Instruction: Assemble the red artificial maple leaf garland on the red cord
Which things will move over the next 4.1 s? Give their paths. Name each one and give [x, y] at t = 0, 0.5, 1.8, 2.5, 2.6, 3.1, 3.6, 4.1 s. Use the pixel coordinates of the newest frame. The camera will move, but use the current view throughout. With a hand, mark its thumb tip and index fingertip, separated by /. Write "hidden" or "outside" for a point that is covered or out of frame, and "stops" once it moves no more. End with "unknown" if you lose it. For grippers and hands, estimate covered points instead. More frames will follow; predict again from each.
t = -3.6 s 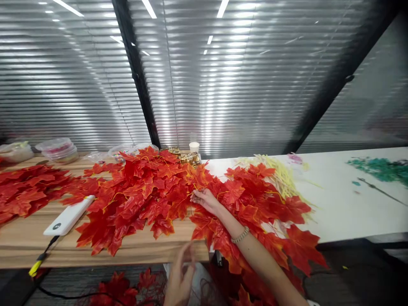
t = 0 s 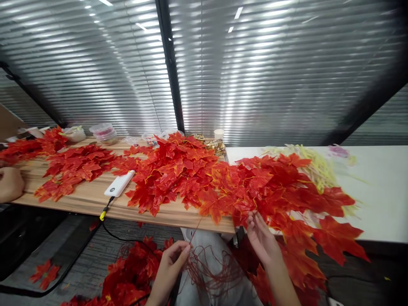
thin red cord: [196, 231] [196, 219] [222, 250] [223, 256] [224, 258] [222, 254] [221, 247] [218, 231]
red maple leaf garland: [271, 198] [273, 198] [280, 204] [279, 210] [280, 210] [281, 208] [278, 207] [277, 205]
red artificial maple leaf: hidden hidden [176, 187] [199, 224] [203, 229] [198, 221] [205, 223] [201, 218]
left hand: [191, 247]/[193, 252] [186, 225]/[189, 221] [183, 189]/[181, 184] [202, 226]/[198, 227] [212, 232]/[203, 219] [211, 227]/[213, 227] [215, 227]/[219, 225] [209, 220]/[213, 219]
right hand: [255, 219]/[255, 212] [254, 220]/[254, 218] [235, 234]/[235, 235] [227, 227]/[227, 227] [228, 226]/[228, 226] [229, 228]/[228, 229] [227, 227]/[228, 227] [221, 218]/[216, 220]

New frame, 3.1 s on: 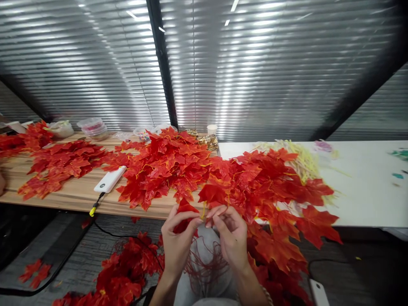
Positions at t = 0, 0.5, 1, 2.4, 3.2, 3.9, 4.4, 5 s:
thin red cord: [207, 242] [207, 235] [204, 221] [206, 180] [208, 185] [198, 195] [192, 199] [190, 202]
red maple leaf garland: [263, 197] [262, 197] [262, 196] [254, 202] [254, 196] [254, 190] stops
red artificial maple leaf: [186, 212] [192, 214] [189, 210] [202, 194] [218, 159] hidden hidden hidden
left hand: [199, 218]/[201, 218] [202, 218]/[206, 215] [197, 212]/[200, 210] [188, 188]/[203, 185] [205, 188]/[208, 192] [200, 192]/[203, 194] [192, 186]/[194, 189] [143, 171]/[143, 170]
right hand: [215, 218]/[214, 219] [213, 217]/[214, 217] [208, 209]/[203, 211] [211, 177]/[208, 180] [224, 148]/[222, 148] [202, 197]/[196, 189] [201, 193]/[198, 195] [200, 192]/[197, 193]

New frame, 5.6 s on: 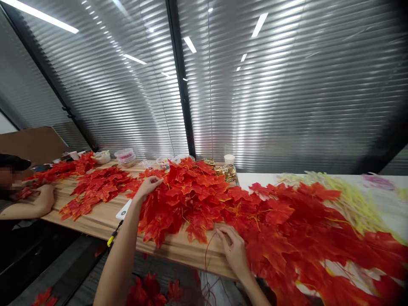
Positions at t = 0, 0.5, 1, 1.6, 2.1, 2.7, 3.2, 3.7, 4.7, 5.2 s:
thin red cord: [208, 246] [207, 246] [205, 246] [204, 249] [208, 261] [219, 238] stops
red artificial maple leaf: [159, 176] [148, 149] [177, 157] [190, 151] [201, 249] [215, 262] [215, 265] [216, 267] stops
left hand: [166, 181]/[162, 186] [152, 158]/[150, 161] [178, 167]/[177, 167] [186, 162]/[185, 164] [199, 219]/[200, 218] [218, 235]/[221, 233] [218, 238]/[220, 235] stops
right hand: [220, 232]/[217, 233] [219, 233]/[216, 235] [217, 234]/[214, 237] [216, 234]/[213, 238] [221, 236]/[218, 238] [223, 236]/[220, 239] [224, 238]/[222, 242] [225, 237]/[222, 243] [223, 238]/[219, 241] [222, 238]/[219, 242]

